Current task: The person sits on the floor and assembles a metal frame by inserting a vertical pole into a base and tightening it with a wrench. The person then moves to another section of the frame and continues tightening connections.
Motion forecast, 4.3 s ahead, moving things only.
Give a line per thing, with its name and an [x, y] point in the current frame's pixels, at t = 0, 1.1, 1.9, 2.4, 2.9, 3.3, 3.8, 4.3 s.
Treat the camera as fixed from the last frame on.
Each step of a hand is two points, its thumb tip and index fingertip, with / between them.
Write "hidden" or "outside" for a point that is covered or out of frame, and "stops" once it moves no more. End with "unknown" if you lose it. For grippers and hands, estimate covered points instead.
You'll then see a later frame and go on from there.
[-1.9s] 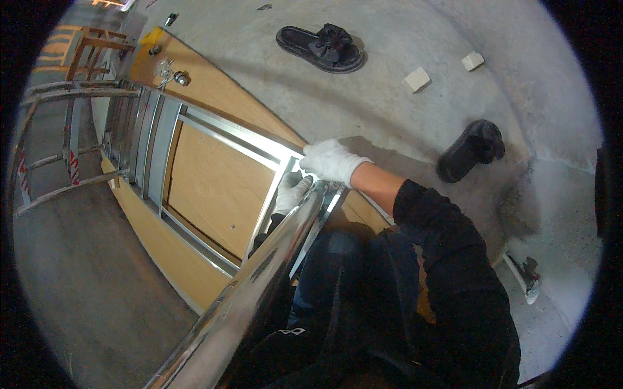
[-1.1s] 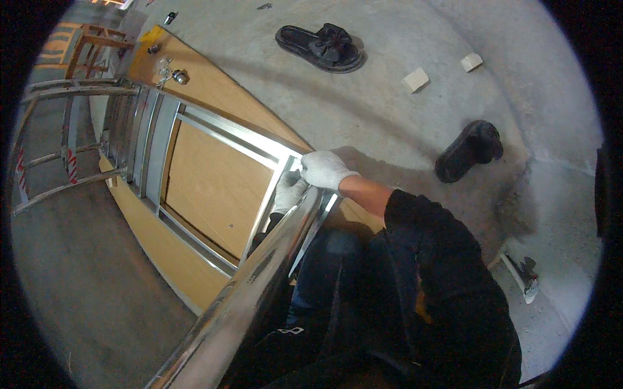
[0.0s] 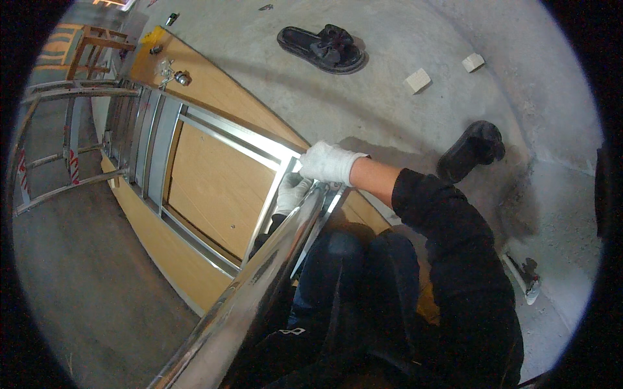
left hand: [309, 177]/[305, 175] [309, 178]/[304, 172] [310, 179]/[304, 176] [309, 177]/[303, 175] [308, 178]/[303, 175] [308, 179]/[304, 172] [308, 178]/[302, 174] [309, 191]/[302, 186]
right hand: [314, 174]/[314, 167] [312, 178]/[313, 173] [307, 169]/[309, 167] [313, 172]/[312, 170] [314, 169]/[312, 168] [313, 173]/[314, 171] [309, 174]/[311, 172] [327, 159]/[332, 156]

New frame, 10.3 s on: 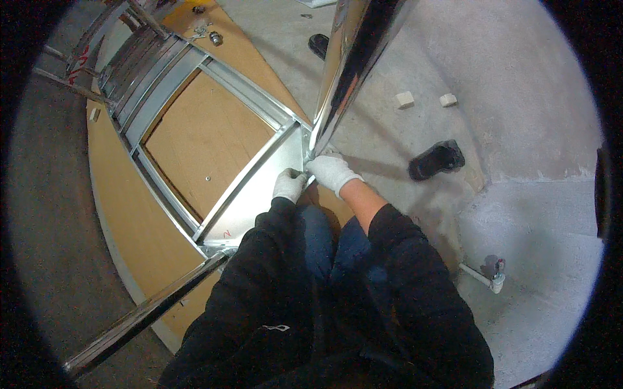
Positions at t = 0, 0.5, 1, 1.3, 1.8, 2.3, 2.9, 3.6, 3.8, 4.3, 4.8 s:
small silver wrench: hidden [305, 177] [300, 185] [303, 175] [304, 184] [300, 185] [297, 151] [304, 159] [305, 170] [308, 182] [307, 178]
left hand: [308, 175]/[302, 178] [311, 171]/[307, 173] [297, 175]/[298, 174] [301, 178]/[299, 173] [305, 189]/[302, 185] [298, 186]/[297, 183] [292, 156]/[294, 154] [293, 157]/[294, 155] [297, 179]/[293, 176] [317, 189]/[310, 187] [303, 176]/[299, 172]
right hand: [315, 172]/[316, 171] [311, 170]/[310, 172] [304, 176]/[302, 177] [303, 176]/[305, 180] [305, 175]/[307, 182] [308, 175]/[308, 173] [304, 167]/[306, 164] [307, 168]/[311, 163] [323, 165]/[325, 167] [313, 174]/[315, 172] [314, 174]/[319, 172]

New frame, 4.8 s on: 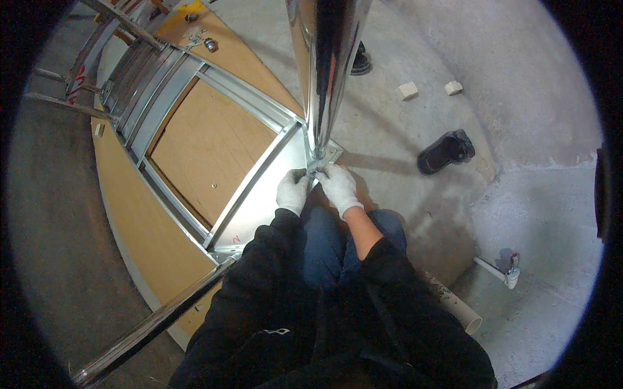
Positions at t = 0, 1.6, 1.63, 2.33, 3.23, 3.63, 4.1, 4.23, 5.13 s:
small silver wrench: [311, 179] hidden hidden hidden hidden [302, 188] [307, 184] [307, 183] [293, 155]
left hand: [307, 178]/[303, 174] [308, 174]/[304, 175] [308, 174]/[304, 175] [310, 173]/[306, 175] [307, 174]/[306, 176] [310, 193]/[303, 181] [310, 190]/[302, 174] [311, 189]/[303, 175] [290, 156]/[285, 149]
right hand: [318, 175]/[323, 172] [316, 176]/[316, 175] [316, 175]/[316, 174] [315, 171]/[317, 168] [311, 175]/[314, 174] [308, 173]/[310, 175] [304, 171]/[305, 173] [306, 171]/[306, 176] [306, 167]/[308, 168]

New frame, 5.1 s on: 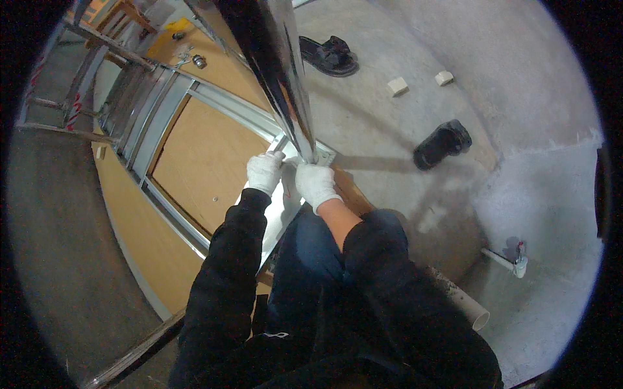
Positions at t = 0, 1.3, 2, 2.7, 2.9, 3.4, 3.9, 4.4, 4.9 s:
small silver wrench: [288, 163] [308, 183] hidden hidden hidden [301, 195] [306, 191] [306, 189] [293, 177]
left hand: [285, 165]/[280, 159] [306, 185]/[300, 184] [309, 183]/[305, 184] [307, 184]/[304, 184] [305, 184]/[301, 184] [309, 197]/[302, 193] [315, 196]/[302, 179] [308, 195]/[305, 184] [288, 183]/[287, 182]
right hand: [301, 174]/[304, 176] [315, 177]/[316, 174] [314, 178]/[314, 177] [313, 180]/[312, 178] [311, 181]/[313, 180] [305, 177]/[310, 177] [305, 177]/[308, 178] [311, 186]/[306, 177] [304, 182]/[305, 182]

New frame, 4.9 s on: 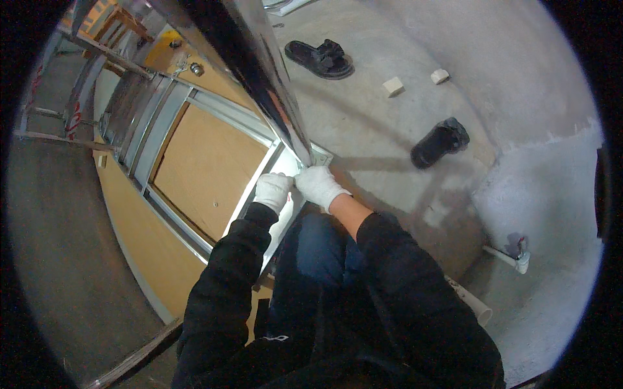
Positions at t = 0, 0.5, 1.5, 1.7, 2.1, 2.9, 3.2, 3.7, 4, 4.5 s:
small silver wrench: [293, 179] [298, 167] [303, 187] [309, 190] [307, 188] hidden hidden hidden hidden hidden
left hand: [287, 185]/[287, 185] [297, 162]/[298, 155] [304, 193]/[296, 192] [314, 197]/[306, 196] [303, 188]/[297, 191] [307, 186]/[304, 191] [308, 186]/[303, 192] [308, 186]/[304, 191] [305, 188]/[303, 191] [305, 190]/[299, 193]
right hand: [304, 184]/[305, 184] [301, 179]/[303, 182] [306, 182]/[310, 185] [313, 184]/[315, 185] [315, 179]/[319, 176] [315, 181]/[314, 179] [316, 182]/[315, 179] [314, 181]/[314, 180] [310, 184]/[310, 183] [307, 181]/[307, 179]

